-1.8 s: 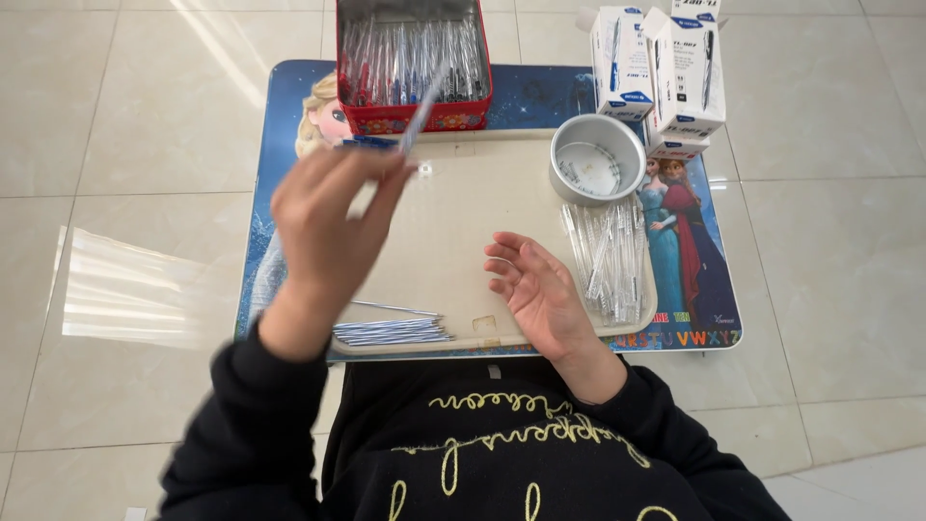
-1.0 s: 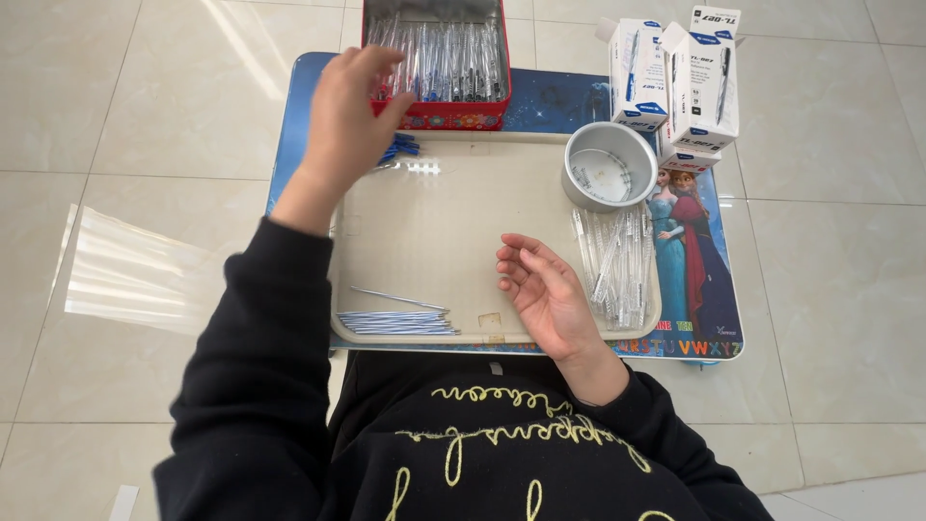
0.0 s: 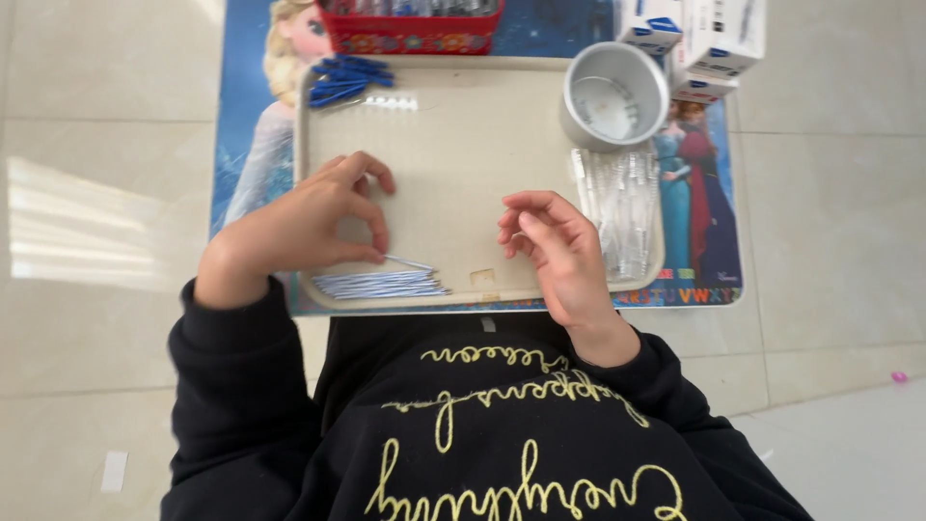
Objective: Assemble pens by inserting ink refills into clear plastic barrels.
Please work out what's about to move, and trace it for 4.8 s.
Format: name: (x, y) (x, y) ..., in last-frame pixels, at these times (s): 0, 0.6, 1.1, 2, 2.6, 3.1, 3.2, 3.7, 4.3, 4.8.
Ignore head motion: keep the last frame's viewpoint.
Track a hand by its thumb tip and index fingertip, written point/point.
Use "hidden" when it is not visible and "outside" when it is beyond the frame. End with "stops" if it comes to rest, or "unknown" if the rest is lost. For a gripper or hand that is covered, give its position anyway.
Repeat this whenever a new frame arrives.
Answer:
blue and white ink refill: (391, 259) (396, 228) (396, 226) (389, 179) (383, 161) (413, 192) (414, 190) (419, 193) stops
small metal spring: hidden hidden hidden hidden hidden (473, 179) (471, 180) (470, 183) (460, 198) (457, 190)
left hand: (383, 265)/(378, 254) (380, 224)/(381, 232) (386, 228)/(379, 231) (366, 186)/(366, 185) (363, 172)/(374, 155) (391, 203)/(403, 200) (391, 201)/(403, 201) (392, 203)/(404, 203) (402, 209)/(412, 210) (404, 199)/(408, 205)
right hand: (524, 218)/(507, 204) (600, 103)/(601, 108) (602, 94)/(603, 90) (613, 104)/(614, 90) (538, 125)/(532, 121) (489, 174)/(482, 178) (485, 176)/(479, 181) (482, 181)/(480, 185) (471, 195)/(469, 197) (626, 117)/(615, 99)

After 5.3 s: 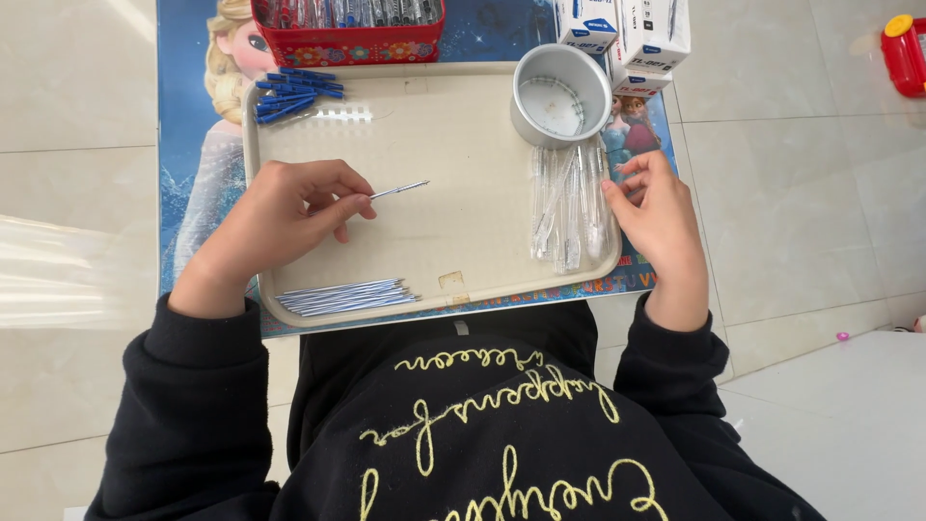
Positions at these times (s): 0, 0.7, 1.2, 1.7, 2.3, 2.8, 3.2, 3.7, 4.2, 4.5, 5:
blue and white ink refill: (380, 194) (374, 198) (366, 189) (377, 195) (437, 197) (479, 198) (478, 194) (470, 194) (472, 194) (458, 207) (460, 210)
clear plastic pen barrel: hidden (495, 176) (496, 172) (475, 181) (472, 184) (471, 197) (471, 193) (463, 193) (463, 194) (449, 208) (450, 211)
blue pen clicker: hidden hidden hidden hidden hidden hidden (297, 127) (376, 201) (378, 207) (392, 217) (408, 220)
left hand: (359, 206)/(371, 202) (355, 209)/(367, 206) (350, 202)/(362, 197) (355, 204)/(367, 200) (266, 120)/(265, 127) (260, 129)/(262, 129) (282, 138)/(268, 137) (348, 202)/(360, 197) (352, 206)/(361, 200) (370, 224)/(377, 213) (392, 237)/(384, 219)
right hand: (608, 184)/(626, 175) (531, 166)/(527, 154) (534, 175)/(533, 165) (496, 180)/(499, 165) (485, 186)/(471, 180) (468, 196)/(464, 186) (471, 191)/(460, 188) (458, 191)/(445, 183) (457, 194)/(444, 188) (443, 204)/(431, 201) (435, 210)/(424, 210)

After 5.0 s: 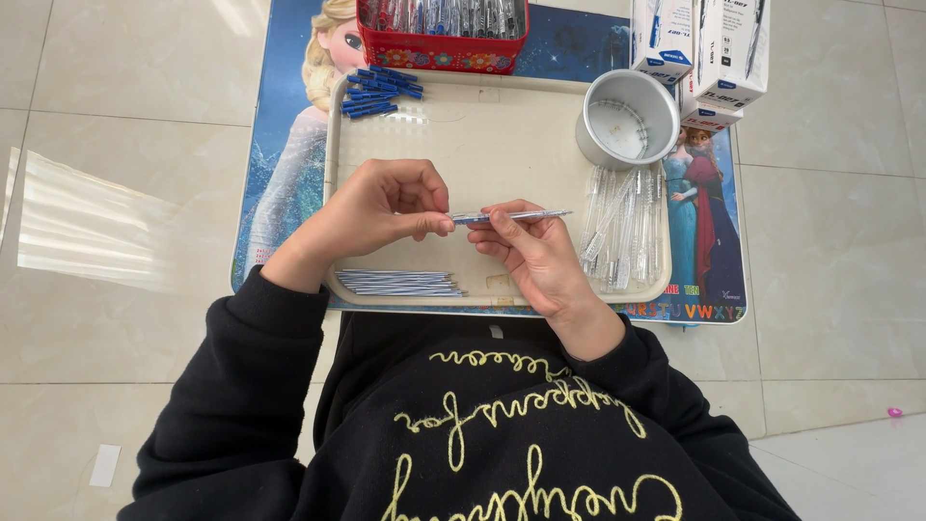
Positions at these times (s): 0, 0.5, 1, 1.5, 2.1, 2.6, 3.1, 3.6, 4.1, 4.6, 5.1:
blue and white ink refill: (522, 216) (529, 214) (527, 209) (440, 45) hidden hidden hidden hidden hidden hidden hidden
clear plastic pen barrel: (512, 216) (516, 215) (515, 211) (432, 51) hidden hidden hidden hidden hidden hidden hidden
blue and white ink refill: hidden hidden hidden hidden hidden hidden (399, 266) (366, 196) stops
left hand: (455, 232)/(451, 214) (462, 231)/(457, 215) (462, 240)/(460, 217) (430, 76)/(406, 76) (424, 8)/(410, 26) (389, 281)/(389, 270) (391, 270)/(387, 269) (356, 204)/(357, 211) (353, 206)/(358, 214) (356, 207)/(363, 212) (357, 209)/(363, 205)
right hand: (496, 213)/(485, 212) (498, 213)/(485, 210) (498, 218)/(489, 208) (502, 210)/(480, 203) (499, 213)/(482, 205) (501, 216)/(485, 206) (505, 220)/(487, 208) (623, 109)/(618, 100) (616, 112)/(604, 113) (604, 130)/(607, 124) (594, 140)/(585, 124)

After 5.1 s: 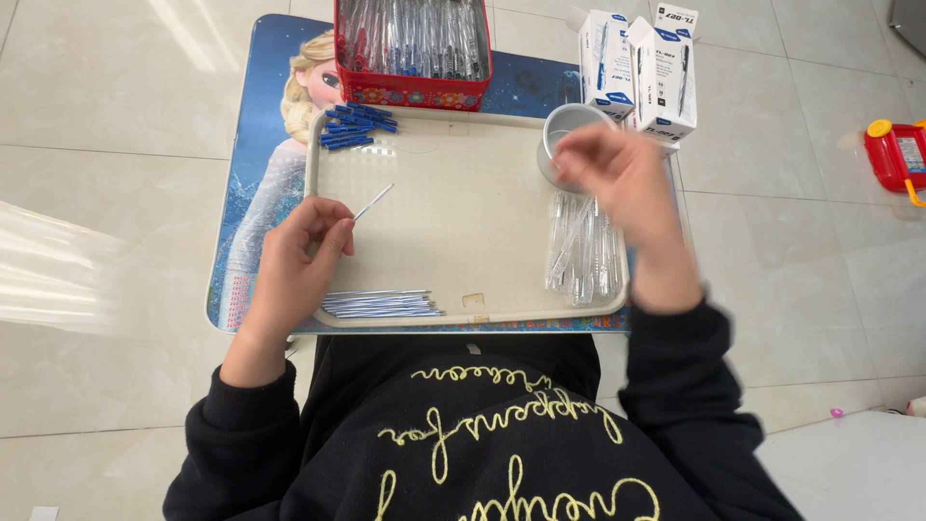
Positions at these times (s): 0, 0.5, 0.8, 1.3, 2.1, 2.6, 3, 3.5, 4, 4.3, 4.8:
blue and white ink refill: (357, 216) (421, 249) (425, 250) (431, 262) (431, 253) (414, 242) (408, 236) (409, 234) (428, 248) hidden hidden
small metal spring: hidden (470, 245) (468, 248) (452, 260) (460, 249) (443, 240) (439, 234) (441, 231) hidden hidden hidden
clear plastic pen barrel: hidden hidden hidden hidden hidden (481, 247) (481, 238) (483, 235) (474, 250) (500, 239) (495, 236)
left hand: (348, 226)/(354, 222) (408, 246)/(416, 246) (411, 249)/(419, 249) (423, 260)/(428, 262) (414, 251)/(422, 252) (400, 241)/(408, 241) (392, 235)/(400, 235) (389, 234)/(396, 235) (407, 268)/(415, 219) (354, 207)/(354, 192) (343, 155)/(341, 150)
right hand: (563, 161)/(554, 146) (476, 246)/(469, 241) (474, 249)/(467, 245) (458, 261)/(450, 257) (581, 241)/(569, 236) (490, 248)/(471, 236) (492, 241)/(473, 227) (494, 239)/(477, 227) (480, 251)/(463, 242) (504, 246)/(489, 235) (498, 250)/(489, 227)

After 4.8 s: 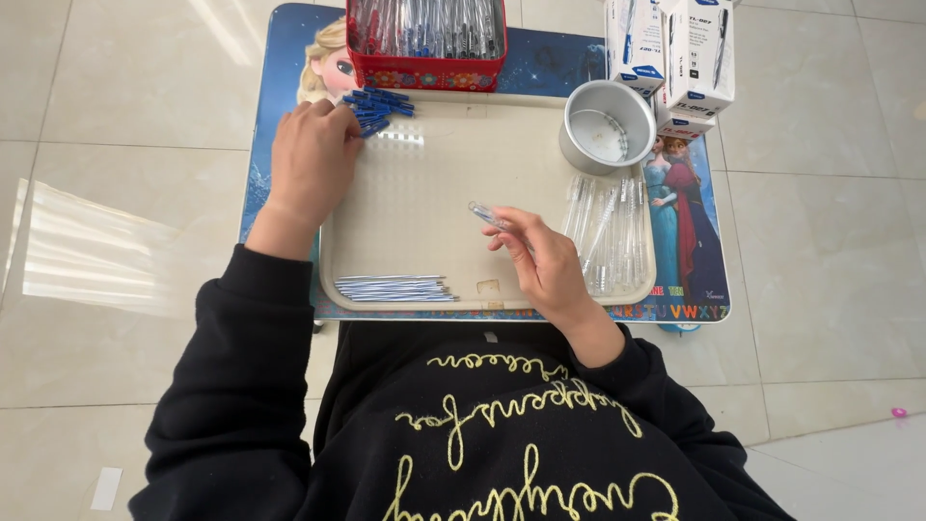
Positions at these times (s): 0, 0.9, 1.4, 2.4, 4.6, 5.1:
blue pen clicker: (372, 129) (434, 221) (453, 229) (467, 230) hidden hidden
left hand: (353, 142)/(351, 137) (406, 221)/(417, 221) (428, 224)/(436, 223) (442, 226)/(448, 224) (346, 135)/(345, 126) (375, 143)/(366, 138)
right hand: (505, 237)/(495, 213) (499, 237)/(490, 225) (491, 240)/(480, 229) (494, 242)/(481, 232) unknown

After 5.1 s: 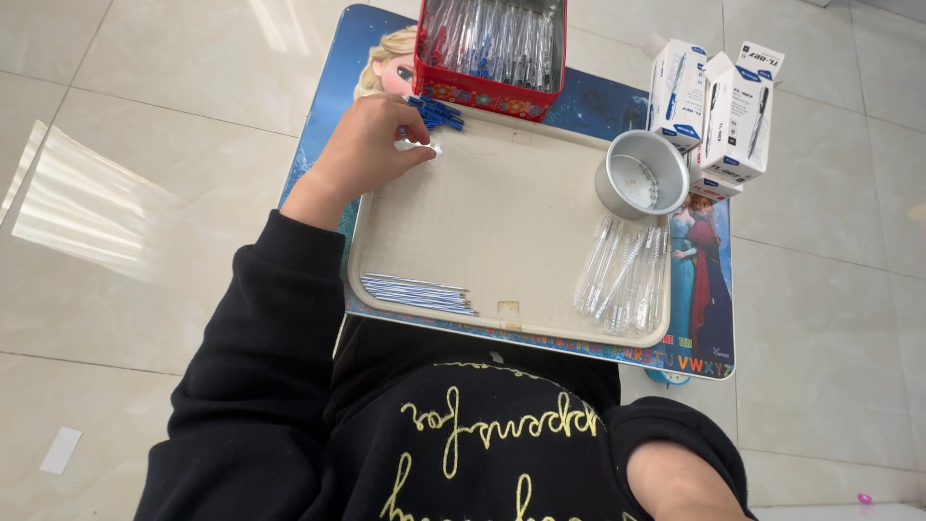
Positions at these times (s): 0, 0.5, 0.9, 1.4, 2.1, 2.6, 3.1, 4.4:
blue and white ink refill: hidden hidden (426, 283) (444, 263) (462, 191) (464, 186) (482, 162) (504, 194)
small metal spring: hidden hidden hidden hidden hidden hidden (570, 176) (533, 196)
left hand: (433, 152)/(425, 146) (437, 153)/(431, 143) (424, 286)/(425, 278) (425, 262)/(437, 260) (451, 190)/(447, 166) (452, 186)/(447, 180) (469, 164)/(480, 154) (492, 198)/(502, 198)

